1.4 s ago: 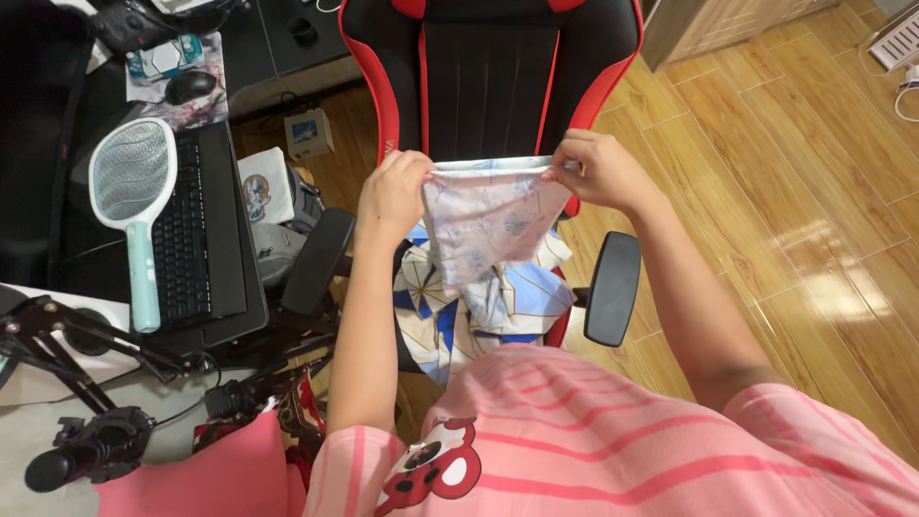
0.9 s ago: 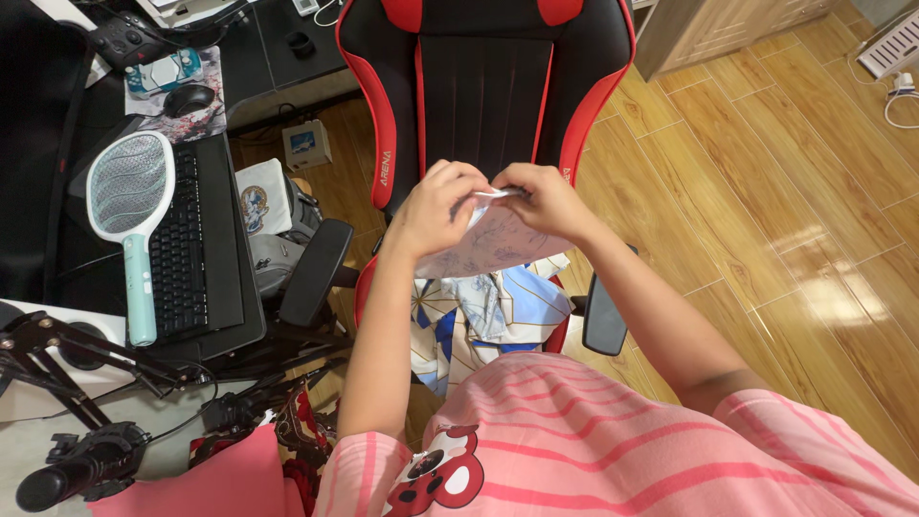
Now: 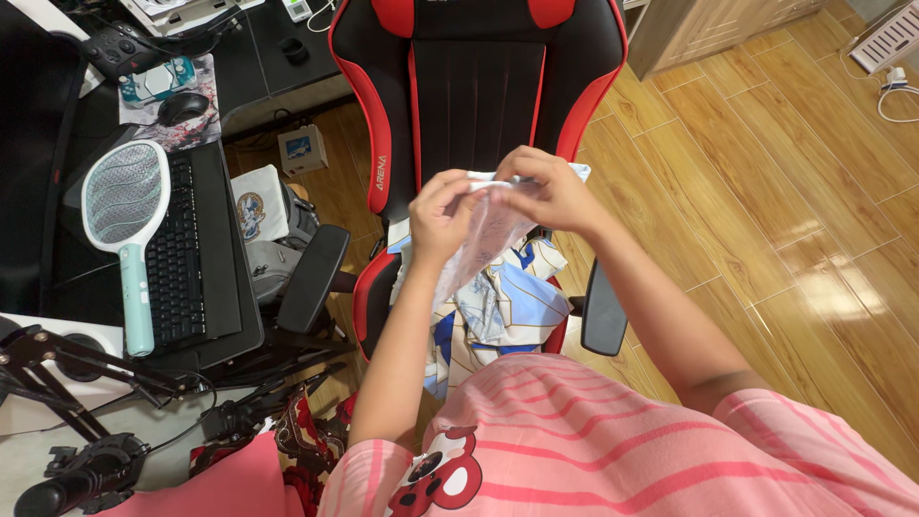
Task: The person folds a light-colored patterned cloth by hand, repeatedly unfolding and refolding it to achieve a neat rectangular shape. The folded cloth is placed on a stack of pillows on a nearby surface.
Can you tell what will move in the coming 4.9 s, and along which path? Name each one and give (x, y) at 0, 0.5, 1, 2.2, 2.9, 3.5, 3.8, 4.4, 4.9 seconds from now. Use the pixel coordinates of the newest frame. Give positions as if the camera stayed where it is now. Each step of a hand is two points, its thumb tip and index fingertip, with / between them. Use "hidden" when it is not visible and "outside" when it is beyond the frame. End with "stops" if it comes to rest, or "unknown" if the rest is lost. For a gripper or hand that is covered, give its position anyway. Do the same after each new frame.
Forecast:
white cloth with blue floral print: (488, 227) (487, 212) (491, 185) (374, 292) outside outside outside outside outside
left hand: (481, 191)/(474, 180) (414, 200)/(434, 189) (429, 187)/(435, 170) (356, 351)/(324, 339) outside outside outside outside outside
right hand: (499, 206)/(503, 189) (553, 188)/(555, 162) (539, 221)/(526, 188) (426, 264)/(405, 234) (192, 506)/(143, 483) outside outside outside outside

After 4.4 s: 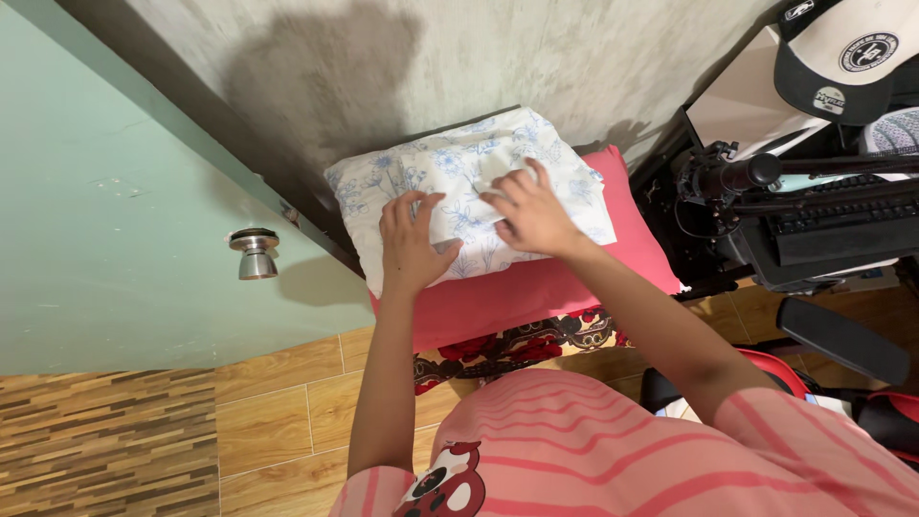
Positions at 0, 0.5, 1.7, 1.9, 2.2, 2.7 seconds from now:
white cloth with blue floral print: (471, 190) (472, 187) (483, 208) stops
left hand: (456, 243)/(436, 198) (433, 215)/(390, 178) (463, 202)/(459, 177) (476, 221)/(460, 192) (489, 223)/(471, 184) (675, 317)/(712, 294)
right hand: (501, 225)/(483, 195) (491, 230)/(466, 213) (476, 207)/(477, 170) (477, 219)/(489, 182) (495, 208)/(513, 175) (694, 303)/(706, 288)

